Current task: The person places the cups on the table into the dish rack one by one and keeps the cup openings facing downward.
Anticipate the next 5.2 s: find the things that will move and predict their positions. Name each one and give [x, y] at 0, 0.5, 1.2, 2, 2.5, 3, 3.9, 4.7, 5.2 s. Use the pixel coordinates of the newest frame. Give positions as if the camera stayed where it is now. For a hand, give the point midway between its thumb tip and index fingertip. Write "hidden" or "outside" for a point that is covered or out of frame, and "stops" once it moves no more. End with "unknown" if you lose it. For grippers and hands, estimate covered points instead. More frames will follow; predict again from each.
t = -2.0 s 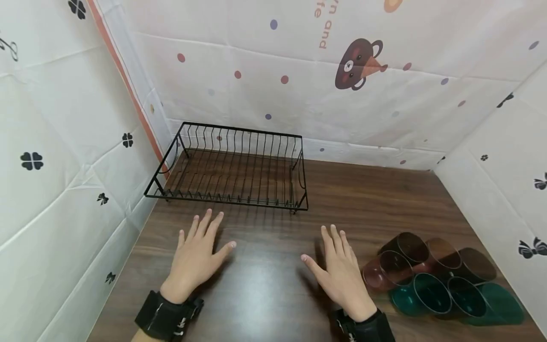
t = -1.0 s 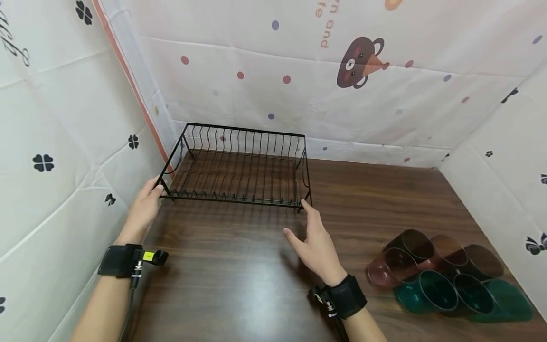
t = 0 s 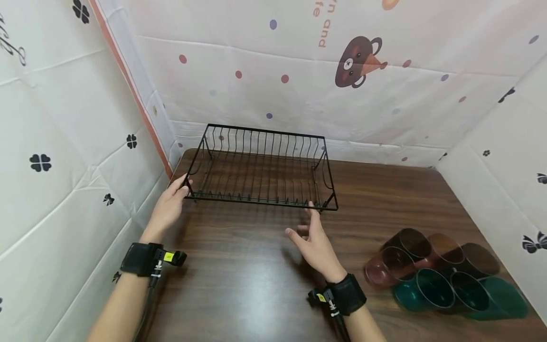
black wire dish rack: [263, 172] [279, 172] [304, 174] [319, 175] stops
left hand: [184, 178] [202, 179] [234, 182] [251, 184] [251, 184] [251, 183] [250, 180] [268, 197] [302, 230]
right hand: [301, 216] [315, 216] [335, 213] [330, 215] [326, 216] [325, 216] [358, 256] [393, 275] [393, 276]

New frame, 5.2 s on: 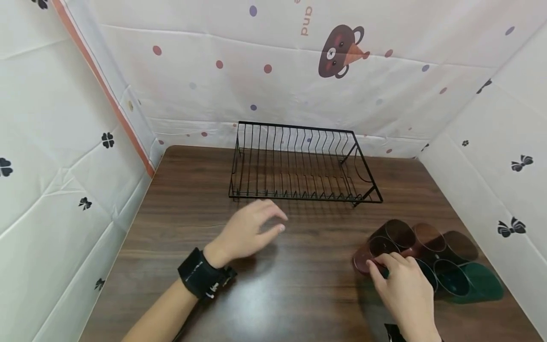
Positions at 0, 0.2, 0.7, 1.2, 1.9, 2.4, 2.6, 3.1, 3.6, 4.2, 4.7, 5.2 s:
translucent pink cup: [372, 254] [372, 254] [362, 252] [341, 250] [327, 245] [313, 244] [307, 244] [298, 242] [295, 241] [294, 244] stops
left hand: [286, 225] [304, 239] [326, 250] [332, 253] [327, 252] [313, 251] [307, 251] [295, 246] [291, 244] stops
right hand: [376, 266] [376, 267] [368, 263] [349, 260] [334, 256] [323, 255] [322, 254] [321, 243] [319, 240] [308, 245] [307, 249] [308, 250]

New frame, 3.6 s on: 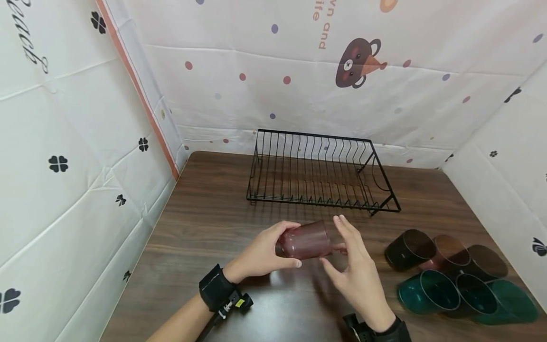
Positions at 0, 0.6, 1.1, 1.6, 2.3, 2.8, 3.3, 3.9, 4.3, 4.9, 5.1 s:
translucent pink cup: [308, 240] [307, 244] [307, 245] [308, 245] [311, 243] [312, 241] [313, 244] [311, 243] [308, 238] [303, 217] [301, 211]
left hand: [304, 246] [304, 246] [303, 245] [305, 242] [310, 236] [317, 235] [322, 241] [319, 241] [316, 234] [310, 213] [309, 206]
right hand: [332, 243] [322, 248] [320, 252] [322, 253] [318, 253] [313, 253] [310, 254] [310, 255] [312, 253] [345, 249] [369, 246]

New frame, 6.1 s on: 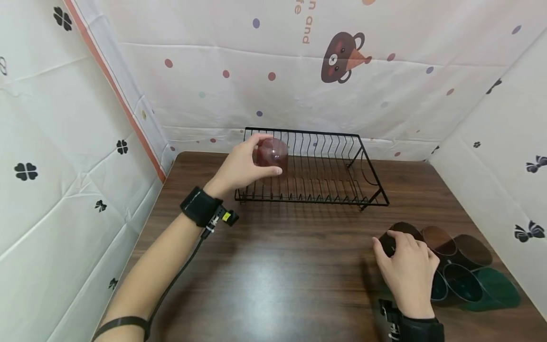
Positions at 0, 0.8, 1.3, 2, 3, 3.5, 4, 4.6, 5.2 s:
translucent pink cup: [273, 161] [263, 148] [262, 147] [261, 150] stops
dark smoky gray cup: [397, 235] [397, 235] [397, 235] [397, 235] [401, 238] [403, 239] [398, 239] [393, 242] [384, 238]
left hand: [278, 153] [267, 140] [263, 139] [261, 141] [259, 140] [256, 137] [272, 150] [303, 185] [333, 230]
right hand: [385, 240] [383, 241] [384, 243] [387, 243] [401, 242] [401, 242] [400, 240] [396, 241] [388, 237]

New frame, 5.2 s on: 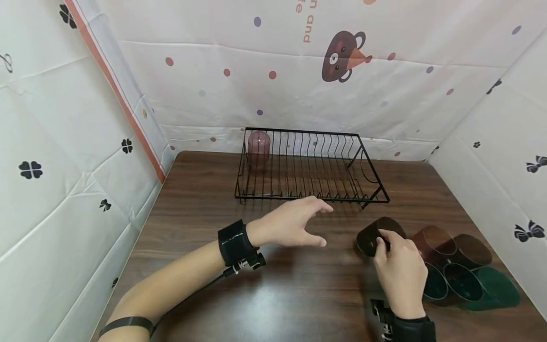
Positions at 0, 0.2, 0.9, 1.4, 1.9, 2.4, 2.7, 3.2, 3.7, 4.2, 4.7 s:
dark smoky gray cup: [378, 236] [375, 235] [343, 238] [333, 238] [319, 241] [307, 243] [306, 245] [302, 245] [298, 244] [304, 244] [305, 243]
left hand: [331, 228] [336, 234] [336, 241] [336, 246] [320, 249] [307, 246] [306, 246] [304, 241] [305, 240] [316, 242] [316, 243]
right hand: [385, 236] [382, 236] [358, 241] [346, 242] [339, 240] [328, 244] [324, 248] [316, 252] [309, 254] stops

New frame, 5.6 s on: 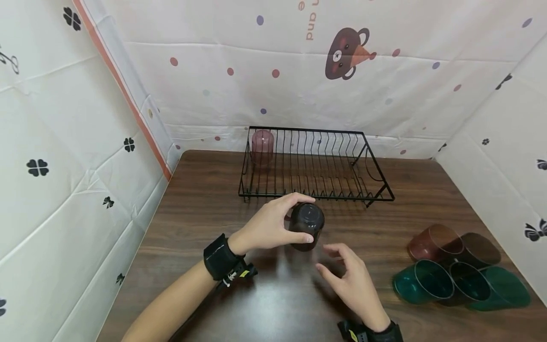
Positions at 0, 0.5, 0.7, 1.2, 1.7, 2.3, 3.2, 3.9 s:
dark smoky gray cup: [306, 225] [305, 204] [303, 195] [299, 180] [296, 154] [293, 147] stops
left hand: [316, 220] [313, 196] [310, 186] [305, 169] [304, 143] [301, 140] [299, 139] [303, 136]
right hand: [323, 259] [348, 269] [379, 275] [425, 287] [424, 291] stops

